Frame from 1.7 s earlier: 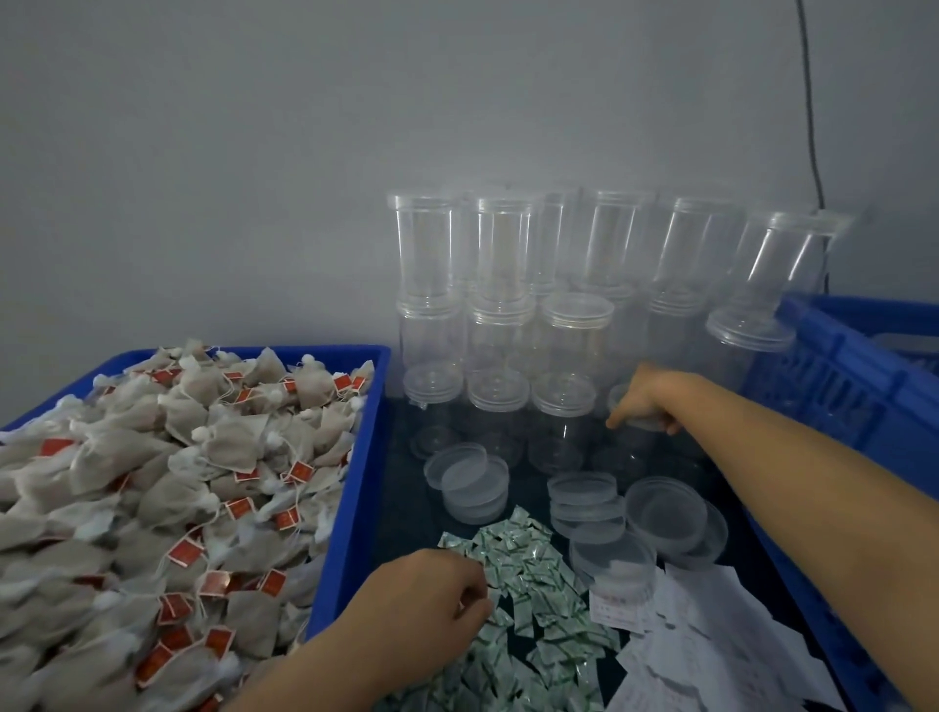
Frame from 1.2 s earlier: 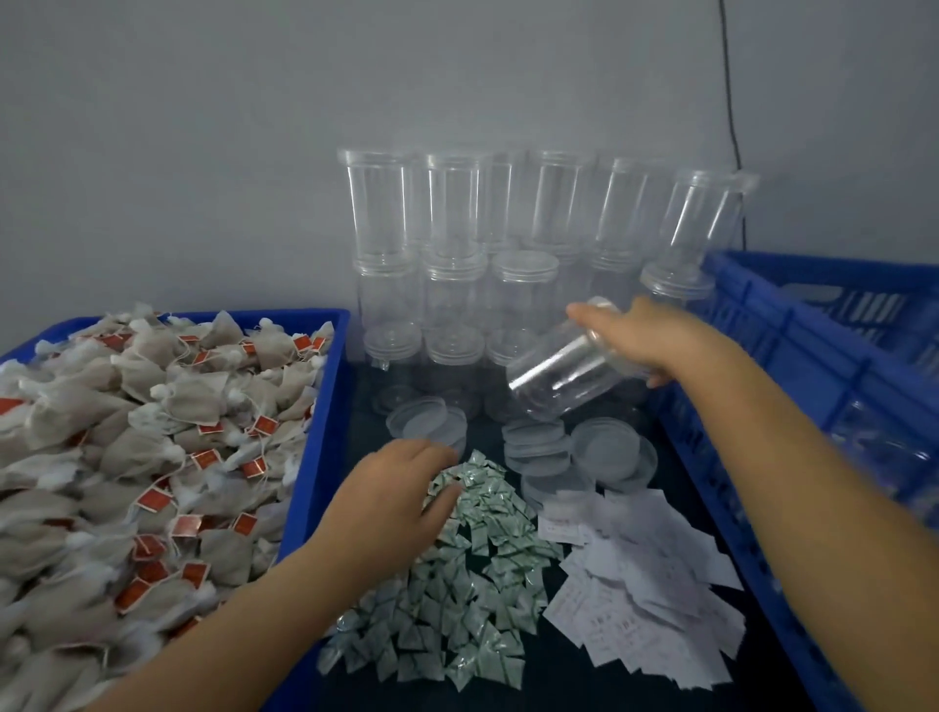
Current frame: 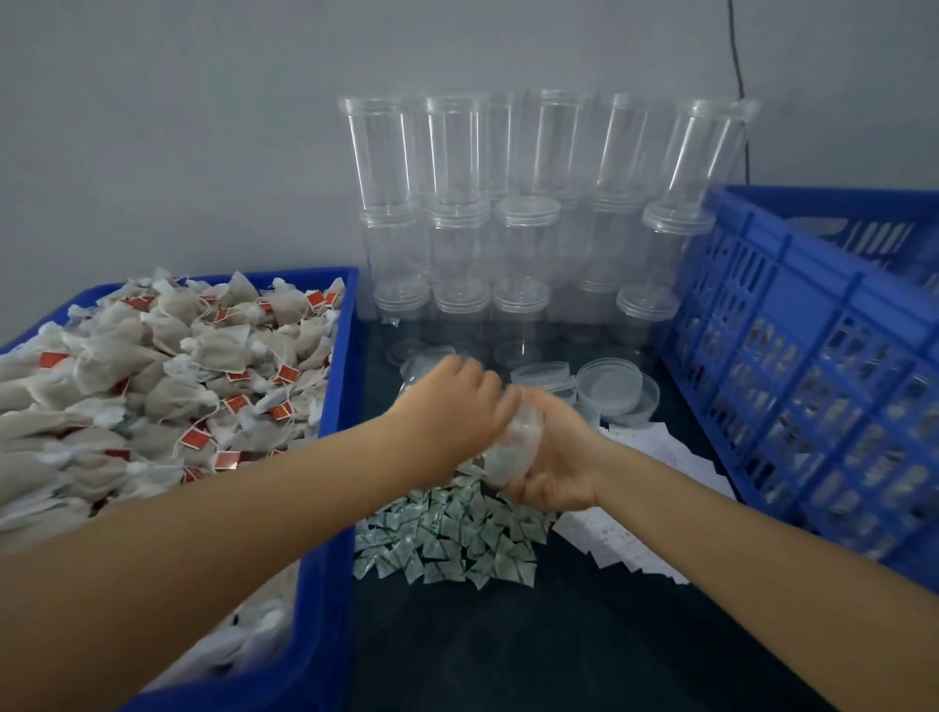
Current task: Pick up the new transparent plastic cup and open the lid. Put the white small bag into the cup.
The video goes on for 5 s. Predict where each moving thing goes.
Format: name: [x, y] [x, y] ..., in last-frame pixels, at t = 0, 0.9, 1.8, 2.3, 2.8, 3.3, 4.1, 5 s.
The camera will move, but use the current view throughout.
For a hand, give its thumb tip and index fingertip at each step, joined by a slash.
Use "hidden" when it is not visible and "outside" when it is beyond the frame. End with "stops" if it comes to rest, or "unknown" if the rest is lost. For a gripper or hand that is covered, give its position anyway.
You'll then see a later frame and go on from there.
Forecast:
clear plastic jar: [481, 430] [437, 453] [445, 399] [457, 415] [404, 483] [392, 514] [392, 517] [401, 526]
clear plastic lid: [516, 439] [547, 328] [536, 370] [524, 369] stops
white tea bag with red tag: hidden hidden hidden hidden hidden hidden [159, 447] [397, 489]
left hand: [462, 437]/[513, 378] [433, 402]/[509, 423] [468, 421]/[422, 343] [475, 452]/[442, 363] [284, 418]/[282, 351] [180, 477]/[162, 443] [181, 411]/[154, 445] [409, 459]/[400, 459]
right hand: [494, 397]/[471, 450] [573, 342]/[505, 279] [518, 372]/[566, 345] [443, 436]/[463, 368] [383, 543]/[420, 421] [370, 577]/[414, 439] [371, 576]/[412, 444] [370, 565]/[417, 437]

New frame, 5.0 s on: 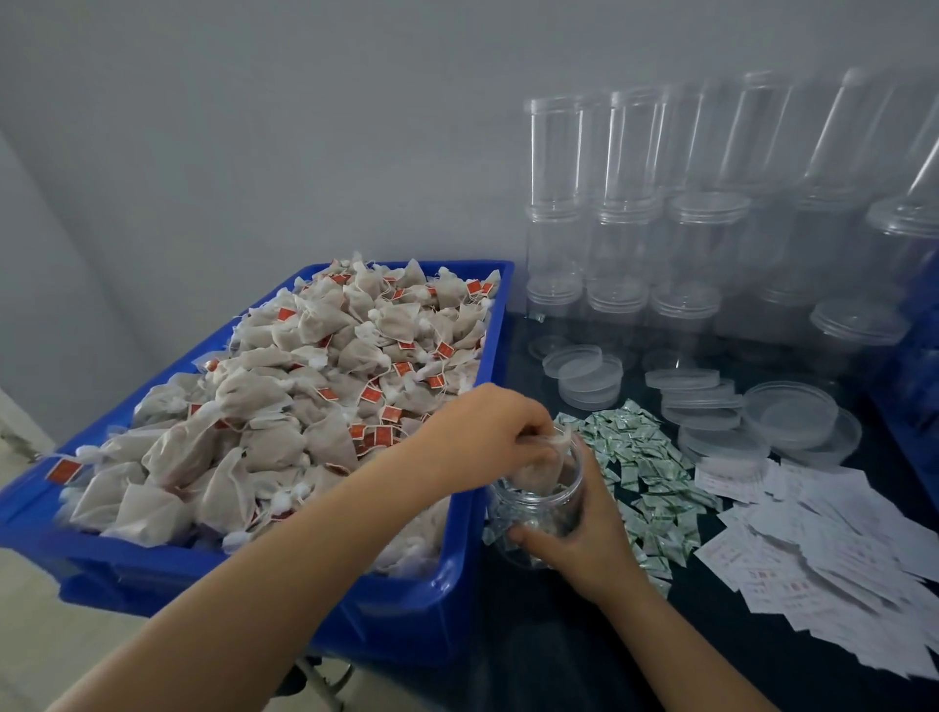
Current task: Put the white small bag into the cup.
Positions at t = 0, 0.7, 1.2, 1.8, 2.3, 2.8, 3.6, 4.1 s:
white tea bag with red tag: [537, 467] [526, 523] [528, 524] [526, 524] [527, 523] [529, 523] [522, 520] [522, 519]
white tea bag with red tag: hidden hidden hidden [357, 417] [496, 353] [543, 414] [547, 505] [547, 504]
left hand: [553, 441]/[542, 440] [367, 422]/[368, 388] [360, 466]/[336, 447] [376, 398]/[352, 402] [503, 346]/[487, 343] [546, 406]/[530, 400] [378, 389]/[365, 377] [337, 414]/[347, 404]

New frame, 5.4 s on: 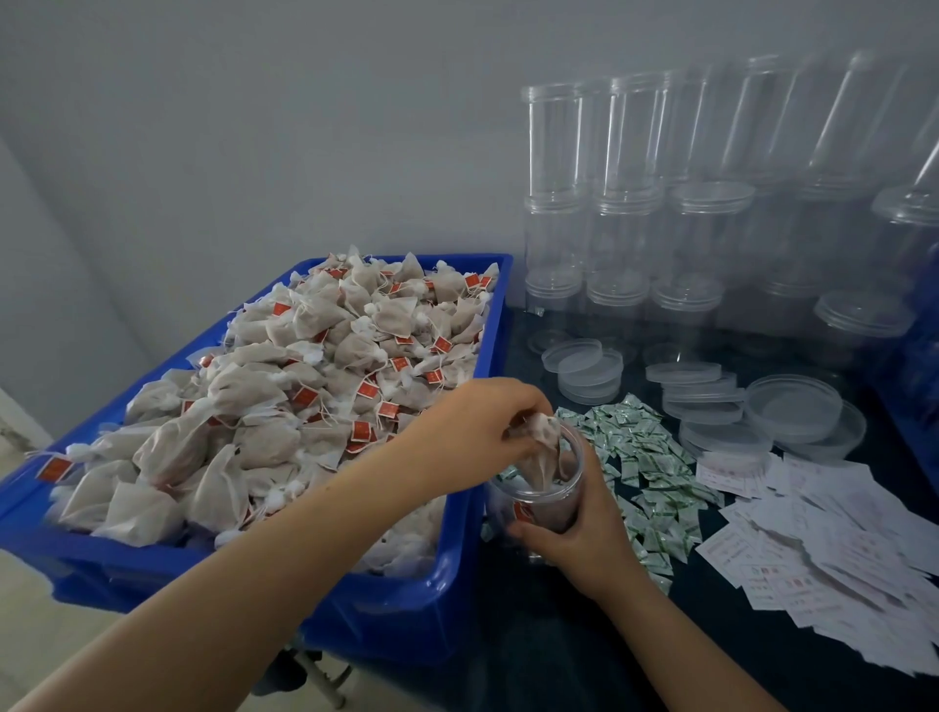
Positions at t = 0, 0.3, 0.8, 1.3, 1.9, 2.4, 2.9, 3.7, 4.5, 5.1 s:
white tea bag with red tag: [538, 452] [538, 478] [536, 475] [536, 475] [537, 473] [537, 473] hidden hidden hidden hidden
white tea bag with red tag: hidden hidden hidden hidden [405, 342] [534, 420] [546, 475] [544, 475] [544, 479] [547, 483]
white tea bag with red tag: hidden hidden hidden hidden hidden hidden hidden hidden [438, 361] [517, 414]
left hand: [543, 435]/[551, 416] [532, 421]/[542, 395] [398, 357]/[403, 327] [372, 374]/[374, 351] [432, 347]/[410, 321] [536, 435]/[546, 400] [483, 362]/[491, 355] [429, 437]/[424, 417] [462, 365]/[448, 351] [505, 408]/[513, 391]

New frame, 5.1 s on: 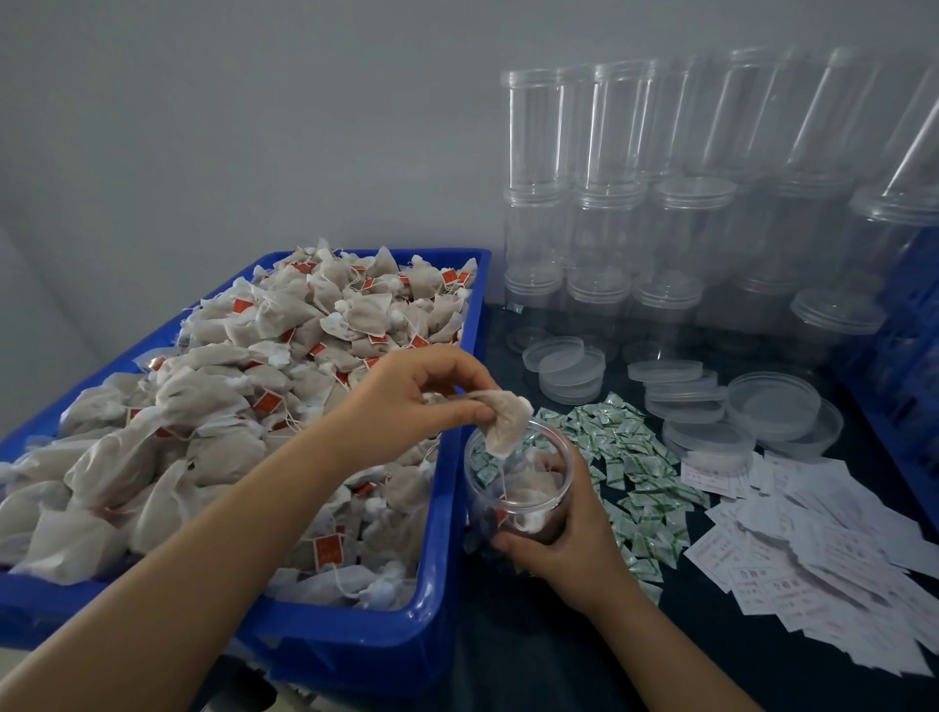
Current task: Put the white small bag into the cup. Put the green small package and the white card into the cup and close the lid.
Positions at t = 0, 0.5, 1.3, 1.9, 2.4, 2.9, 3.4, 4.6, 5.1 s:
clear plastic jar: [518, 495] [518, 493] [518, 493] [651, 472] [758, 507] [747, 519] [741, 527] [855, 639] [861, 640]
white tea bag with red tag: [503, 420] [503, 468] [502, 467] hidden hidden hidden hidden hidden hidden
small green packet: hidden hidden hidden hidden hidden [654, 415] hidden [857, 615] [864, 617]
left hand: [490, 413]/[498, 395] [486, 393]/[499, 363] [414, 448]/[410, 416] [494, 387]/[493, 379] [586, 489]/[599, 474] [660, 412]/[630, 413] [748, 463]/[733, 441] [831, 536]/[836, 513] [833, 509]/[813, 508]
right hand: [487, 549]/[538, 427] [488, 542]/[537, 428] [486, 540]/[537, 426] [652, 459]/[662, 406] [750, 510]/[757, 440] [749, 535]/[755, 451] [714, 556]/[742, 449] [821, 675]/[848, 546] [826, 688]/[860, 553]

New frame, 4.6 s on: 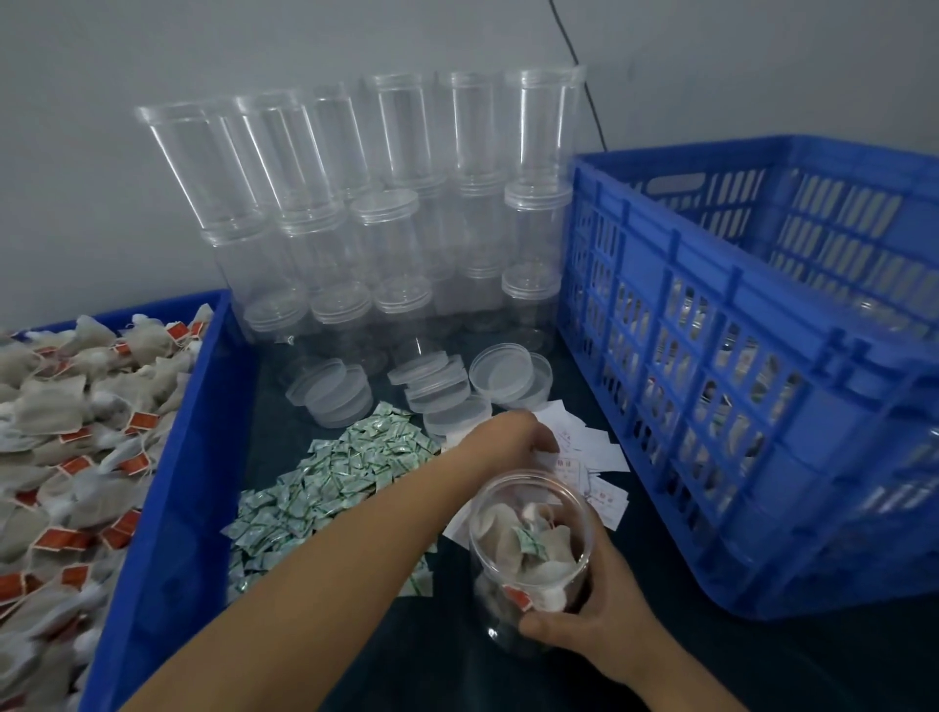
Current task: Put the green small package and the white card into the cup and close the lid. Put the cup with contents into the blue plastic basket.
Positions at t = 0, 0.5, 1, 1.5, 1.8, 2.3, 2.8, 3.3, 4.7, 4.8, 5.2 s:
clear plastic jar: [530, 561] [530, 561] [529, 562] [528, 567] [529, 565] [517, 583] [518, 553] [672, 156] hidden hidden hidden
white card with red print: [559, 467] [553, 463] [527, 424] [533, 532] [544, 552] [536, 567] hidden hidden hidden hidden hidden
left hand: [549, 469]/[553, 447] [545, 447]/[534, 451] [525, 407]/[519, 404] [543, 499]/[530, 494] [553, 514]/[539, 495] [496, 443]/[501, 420] [470, 481]/[487, 475] [519, 417]/[541, 393] [561, 329]/[582, 316] [552, 331]/[571, 318] [481, 345]/[501, 334]
right hand: [504, 606]/[526, 485] [505, 615]/[529, 488] [505, 626]/[532, 488] [506, 613]/[530, 485] [509, 629]/[540, 487] [500, 634]/[511, 430] [498, 575]/[456, 473] [731, 61]/[651, 20] [797, 247]/[771, 235] [806, 225]/[784, 216] [709, 44]/[693, 40]

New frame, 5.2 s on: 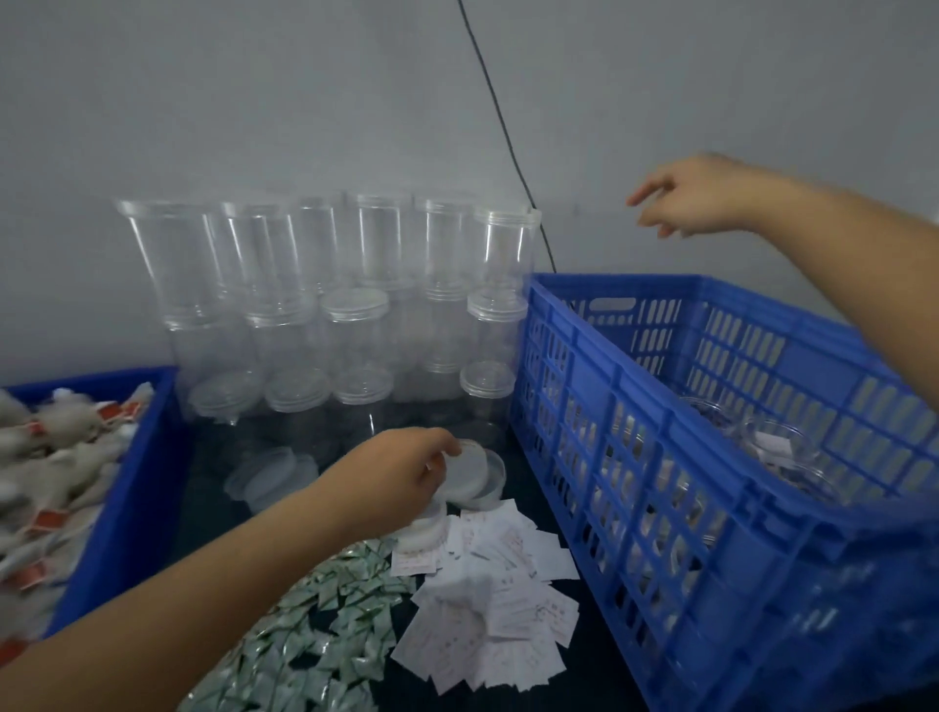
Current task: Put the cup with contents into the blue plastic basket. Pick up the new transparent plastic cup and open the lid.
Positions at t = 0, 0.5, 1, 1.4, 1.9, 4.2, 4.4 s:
clear plastic jar: [359, 344] [359, 344] [353, 346] [354, 334] [253, 479] [64, 710] [243, 589]
clear plastic lid: [355, 304] [355, 304] [348, 305] [354, 291] [329, 466] [237, 633] [303, 524]
left hand: [443, 454]/[462, 442] [284, 528]/[307, 519] [267, 535]/[285, 528] [263, 530]/[283, 521] [298, 593]/[281, 454] unknown
right hand: [638, 221]/[626, 213] [327, 286]/[352, 242] [315, 325]/[358, 295] [326, 312]/[369, 279] [287, 438]/[301, 453] [296, 616]/[216, 551] [297, 526]/[328, 412]

